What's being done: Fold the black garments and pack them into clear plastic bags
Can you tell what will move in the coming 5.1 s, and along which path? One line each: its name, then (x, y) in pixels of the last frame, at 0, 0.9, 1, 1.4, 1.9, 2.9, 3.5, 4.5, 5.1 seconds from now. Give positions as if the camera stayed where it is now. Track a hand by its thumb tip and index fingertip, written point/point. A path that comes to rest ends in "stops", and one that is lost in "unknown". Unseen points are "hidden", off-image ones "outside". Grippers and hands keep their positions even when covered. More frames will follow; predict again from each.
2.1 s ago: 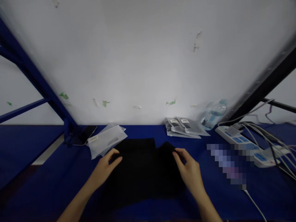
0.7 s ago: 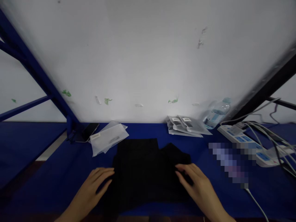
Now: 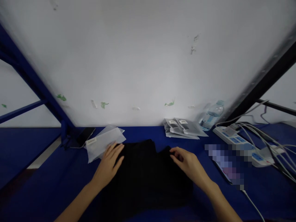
black garment: (146, 178) (155, 176) (155, 176) (155, 176) (155, 176) (155, 176) (155, 176) hidden hidden
black garment: hidden hidden hidden hidden hidden (153, 160) (155, 166) (149, 176) (153, 172)
clear plastic bag: (191, 128) (191, 128) (191, 128) (192, 127) (184, 133) (153, 159) (155, 159) hidden (101, 140)
left hand: (122, 156)/(125, 144) (134, 176)/(139, 159) (137, 176)/(141, 159) (139, 174)/(143, 157) (138, 163)/(138, 149) (131, 163)/(137, 161) (136, 172)/(143, 170) unknown
right hand: (172, 155)/(169, 151) (168, 157)/(164, 149) (172, 151)/(171, 147) (189, 131)/(191, 135) (179, 135)/(178, 139) (176, 149)/(171, 146) (165, 167)/(158, 157) (142, 196)/(140, 180) (176, 161)/(175, 157)

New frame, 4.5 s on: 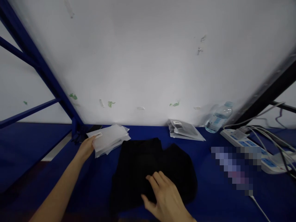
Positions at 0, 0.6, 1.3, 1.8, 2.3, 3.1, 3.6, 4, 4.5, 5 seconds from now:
black garment: (153, 174) (156, 170) (157, 174) (153, 175) (154, 176) (153, 170) (156, 170) (160, 170) stops
clear plastic bag: (185, 129) (185, 129) (185, 129) (185, 129) (185, 129) (185, 129) (185, 129) (185, 129) (187, 127) (192, 129)
right hand: (145, 192)/(144, 177) (179, 161)/(178, 156) (195, 156)/(192, 154) (184, 163)/(182, 160) (196, 181)/(190, 179) (168, 140)/(167, 141) (178, 141)/(176, 139) (171, 159)/(170, 146) (193, 137)/(192, 133) (194, 131)/(192, 130)

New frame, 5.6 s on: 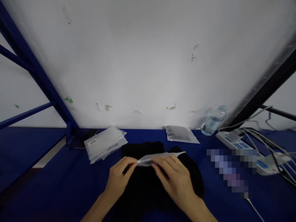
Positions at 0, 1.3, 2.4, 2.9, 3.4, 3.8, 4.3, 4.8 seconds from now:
black garment: hidden (154, 170) (151, 179) (146, 175) (148, 174) (158, 179) stops
clear plastic bag: (155, 158) (151, 163) (104, 138) (103, 140) stops
left hand: (136, 163)/(139, 164) (136, 175)/(142, 175) (91, 137)/(93, 136) (134, 175)/(132, 179) (132, 171)/(132, 171) (126, 156)/(128, 153) (121, 164)/(124, 161) unknown
right hand: (155, 165)/(150, 157) (160, 172)/(155, 160) (151, 200)/(144, 184) (155, 166)/(153, 165) (158, 163)/(158, 152) (193, 150)/(191, 149) (185, 157)/(184, 154) (198, 182)/(194, 179)

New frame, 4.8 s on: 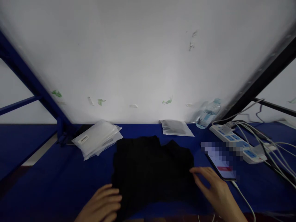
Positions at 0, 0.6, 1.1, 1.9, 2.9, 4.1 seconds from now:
clear plastic bag: (176, 128) (176, 128) (176, 128) (176, 128) (175, 125) (143, 157)
right hand: (192, 173)/(188, 171) (162, 135)/(161, 132) (177, 146)/(176, 147) (169, 145)/(168, 138) (179, 131)/(176, 132) (156, 150)/(154, 148)

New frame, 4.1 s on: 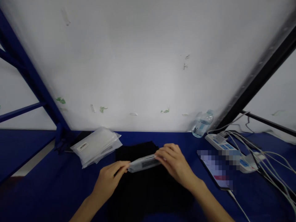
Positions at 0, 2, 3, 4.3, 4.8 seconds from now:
black garment: (148, 163) (145, 184) (145, 178) (152, 180) (151, 182)
clear plastic bag: (144, 163) hidden (99, 145) stops
right hand: (157, 157)/(154, 156) (135, 208)/(136, 190) (163, 164)/(161, 159) (193, 187)/(188, 184) (182, 175)/(180, 170)

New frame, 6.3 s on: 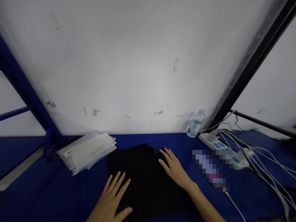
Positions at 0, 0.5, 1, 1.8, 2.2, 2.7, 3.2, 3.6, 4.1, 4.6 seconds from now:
left hand: (128, 205)/(132, 179) (125, 196)/(130, 178) stops

